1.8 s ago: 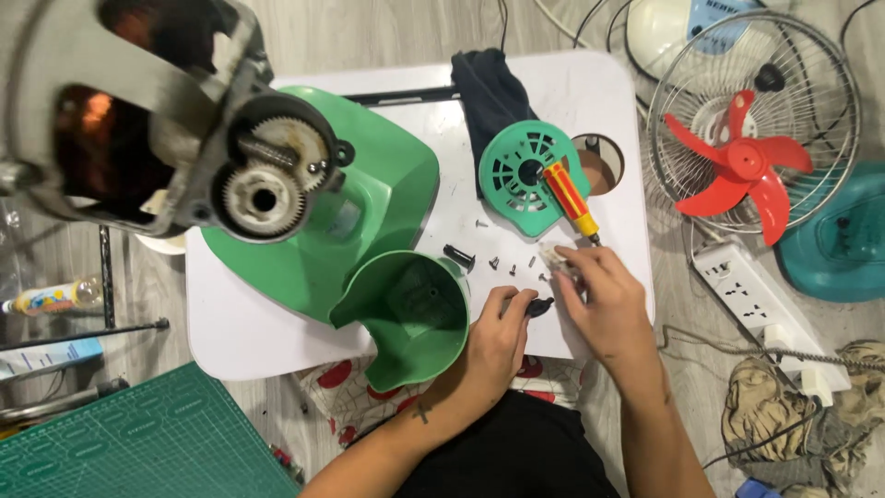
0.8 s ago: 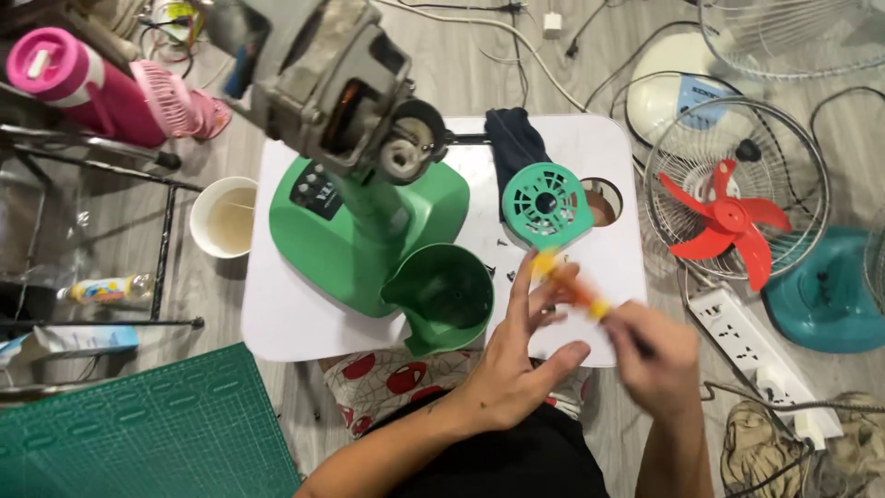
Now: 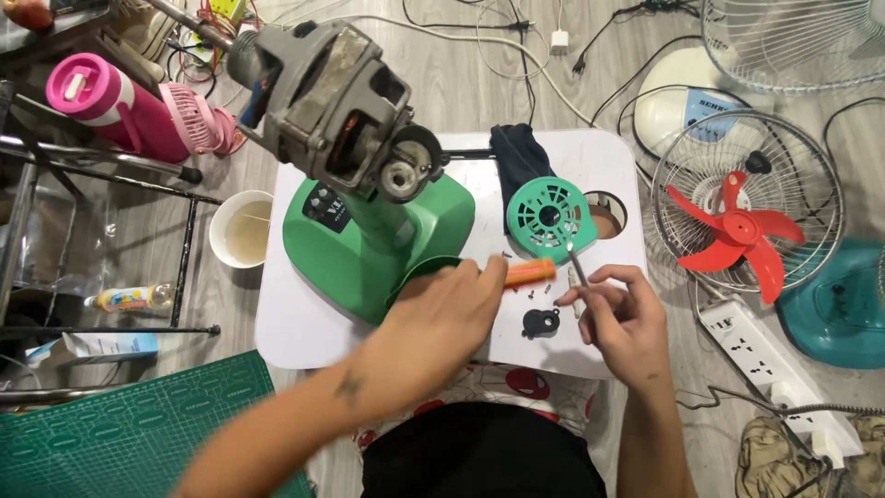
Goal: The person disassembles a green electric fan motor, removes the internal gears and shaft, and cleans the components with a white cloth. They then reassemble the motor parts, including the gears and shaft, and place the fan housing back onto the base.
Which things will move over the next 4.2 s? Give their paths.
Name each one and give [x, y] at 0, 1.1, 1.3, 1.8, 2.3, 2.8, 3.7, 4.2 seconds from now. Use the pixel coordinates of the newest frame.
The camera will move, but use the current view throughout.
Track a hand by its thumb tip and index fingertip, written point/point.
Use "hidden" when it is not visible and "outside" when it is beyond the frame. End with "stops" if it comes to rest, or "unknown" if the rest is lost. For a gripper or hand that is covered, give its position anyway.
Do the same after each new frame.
red and yellow screwdriver handle: [526, 273] [443, 136] [418, 95] stops
long metal screwdriver shaft: [581, 274] [549, 58] [552, 71] [469, 53] [469, 39] [454, 48] [452, 60] [458, 65]
left hand: [481, 306]/[502, 253] [507, 227]/[515, 224] [492, 277]/[498, 267] [406, 198]/[395, 172] [403, 222]/[409, 183] [385, 233]/[415, 182] [404, 223]/[404, 179] [382, 233]/[409, 179]
right hand: [588, 297]/[598, 276] [473, 101]/[493, 20] [473, 135]/outside [446, 136]/outside [451, 115]/outside [443, 110]/outside [438, 86]/[439, 16] [447, 84]/[455, 25]

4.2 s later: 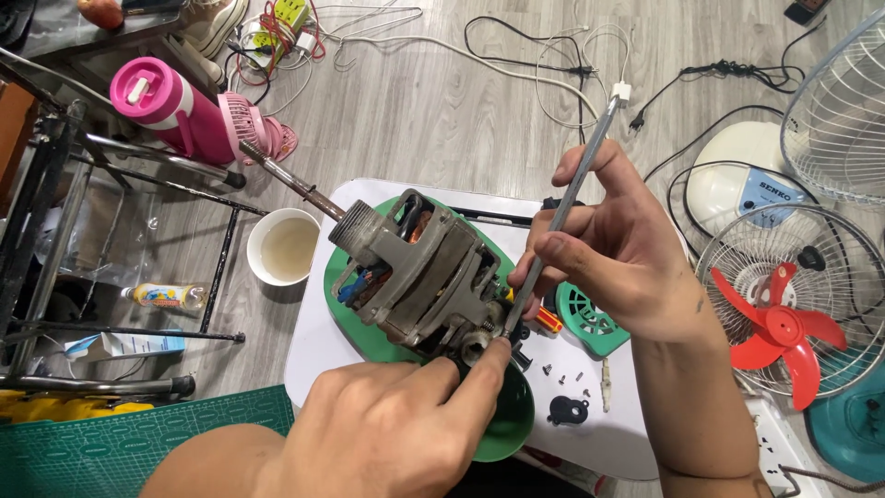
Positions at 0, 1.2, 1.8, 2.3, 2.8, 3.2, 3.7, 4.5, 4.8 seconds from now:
long metal screwdriver shaft: [561, 216] [618, 226] [656, 266] [638, 273] [628, 286] [662, 449] [671, 394] [697, 410] [690, 397]
left hand: [460, 392]/[496, 339] [482, 383]/[477, 340] [442, 387]/[456, 357] [447, 395]/[459, 359] [471, 406]/[476, 374] [469, 485]/[479, 464] outside [584, 485]/[592, 496] [601, 470]/[592, 483]
right hand: [550, 243]/[566, 177] [587, 254]/[623, 179] [600, 293]/[654, 223] [585, 303]/[631, 220] [600, 304]/[639, 194] [620, 397]/[671, 298] [670, 399]/[665, 386] [670, 430]/[681, 396] [604, 487]/[608, 456]

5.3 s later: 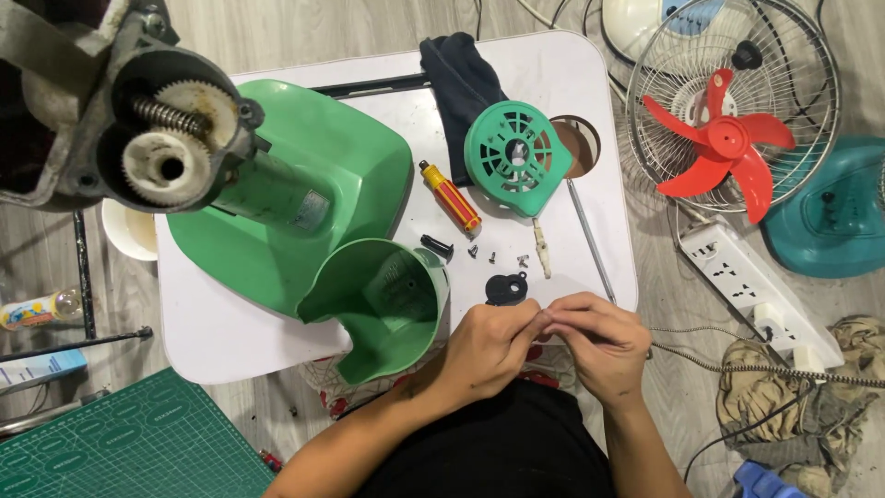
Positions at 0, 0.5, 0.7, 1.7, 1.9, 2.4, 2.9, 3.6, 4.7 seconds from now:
off-white plastic gear shaft: [541, 249] [541, 249] [550, 237] [561, 232] [571, 238] [551, 315] [549, 352] [538, 399] [512, 386]
left hand: [544, 314]/[529, 341] [529, 312]/[540, 331] [527, 315]/[539, 332] [528, 323]/[542, 320] [525, 322]/[543, 318] [530, 340]/[531, 330] [537, 367]/[533, 360] [530, 384]/[537, 367] [505, 386]/[512, 378]
right hand: [540, 325]/[543, 324] [554, 253]/[554, 251] [551, 248]/[552, 247] [559, 250]/[565, 232] [569, 256]/[573, 234] [554, 327]/[547, 309] [547, 363]/[549, 351] [547, 378]/[552, 377] [512, 265]/[517, 256]

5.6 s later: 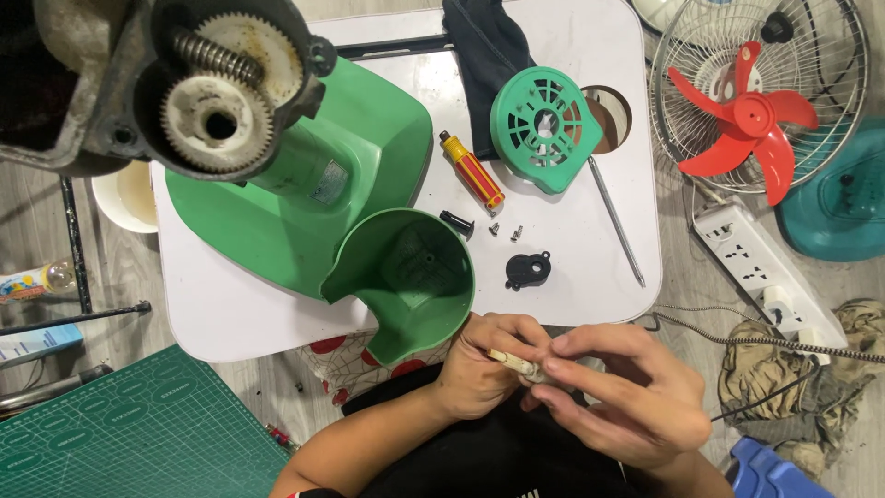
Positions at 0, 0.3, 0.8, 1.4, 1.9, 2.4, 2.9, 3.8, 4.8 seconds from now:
off-white plastic gear shaft: [519, 365] [535, 369] [560, 339] [557, 308] [582, 253] [542, 237] [563, 235] stops
tiny metal spring: [520, 230] [520, 230] [520, 230] [520, 230] [520, 230] [520, 230] [523, 260] [530, 324] hidden
tiny steel ball: hidden hidden hidden hidden [526, 315] [491, 331] [499, 320] [509, 312] hidden
left hand: [536, 371]/[539, 358] [539, 377]/[546, 358] [569, 357]/[558, 330] [548, 317]/[574, 303] [519, 285]/[555, 293] [476, 304]/[519, 290] [489, 305]/[535, 268] [507, 303]/[551, 259] [518, 338]/[535, 296]
right hand: [536, 389]/[549, 361] [551, 384]/[566, 364] [574, 365]/[582, 343] [575, 339]/[577, 321] [594, 288]/[596, 275] [550, 248]/[548, 227] [556, 250]/[551, 234] [546, 339]/[547, 316] [609, 288]/[604, 281]

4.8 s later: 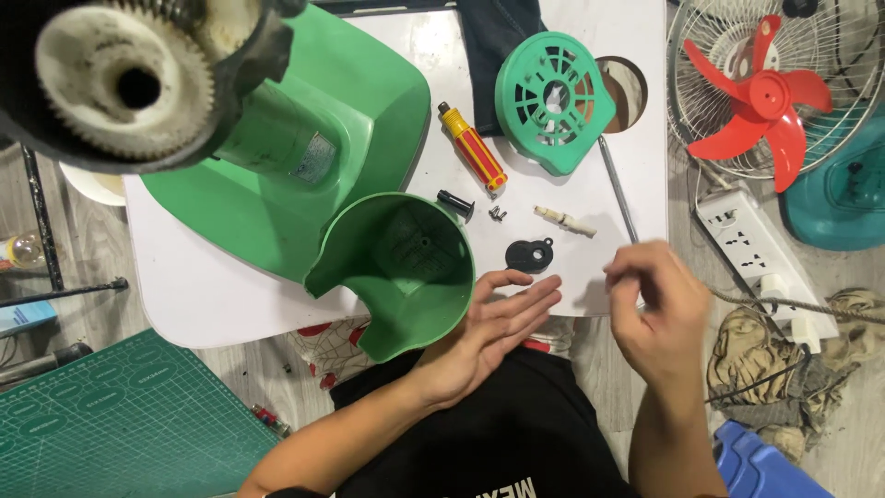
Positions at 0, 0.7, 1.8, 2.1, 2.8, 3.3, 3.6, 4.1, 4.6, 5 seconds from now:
off-white plastic gear shaft: [564, 221] [563, 217] [541, 256] [540, 256] [526, 264] [516, 247] [513, 254] [540, 254] [515, 272] [525, 232]
left hand: [516, 327]/[535, 282] [511, 300]/[526, 238] [527, 263]/[558, 203] [530, 263]/[563, 198] [535, 283]/[555, 203] [519, 269]/[525, 189] [500, 261]/[521, 191] [501, 263]/[520, 187] [537, 265]/[541, 193] [542, 231]/[541, 160]
right hand: [613, 276]/[609, 269] [570, 233]/[576, 221] [532, 274]/[521, 269] [534, 272]/[521, 269] [523, 276]/[520, 265] [516, 265]/[516, 252] [514, 269]/[522, 259] [533, 272]/[544, 260] [554, 280]/[550, 270] [596, 238]/[579, 227]

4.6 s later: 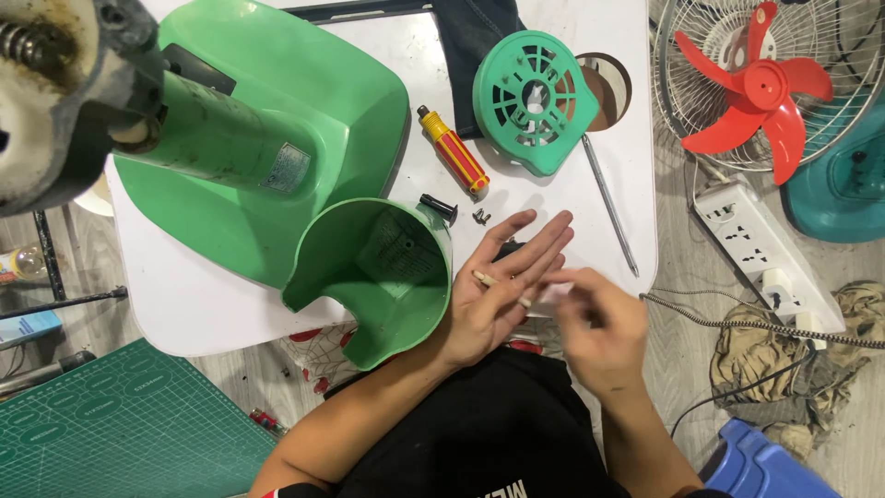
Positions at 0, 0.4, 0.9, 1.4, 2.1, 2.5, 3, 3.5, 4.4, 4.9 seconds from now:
off-white plastic gear shaft: [501, 289] [510, 248] [471, 351] [478, 328] [523, 296] [523, 292] [510, 292] [502, 305] [492, 305] [493, 300]
round green vented motor cap: [532, 100] [532, 100] [532, 100] [532, 100] [532, 100] [532, 100] [532, 100] [538, 89] [529, 95] [515, 107]
left hand: [524, 280]/[528, 208] [530, 246]/[527, 176] [484, 367]/[510, 327] [486, 342]/[507, 311] [525, 323]/[524, 295] [526, 323]/[521, 301] [507, 319]/[507, 299] [494, 332]/[503, 311] [490, 329]/[494, 305] [500, 327]/[497, 310]
right hand: [543, 294]/[539, 284] [584, 252]/[568, 241] [559, 244]/[553, 224] [526, 215]/[524, 210] [531, 327]/[545, 331] [532, 313]/[535, 323] [515, 193]/[555, 125] [521, 168]/[556, 84] [486, 157]/[494, 156] [497, 329]/[490, 319]

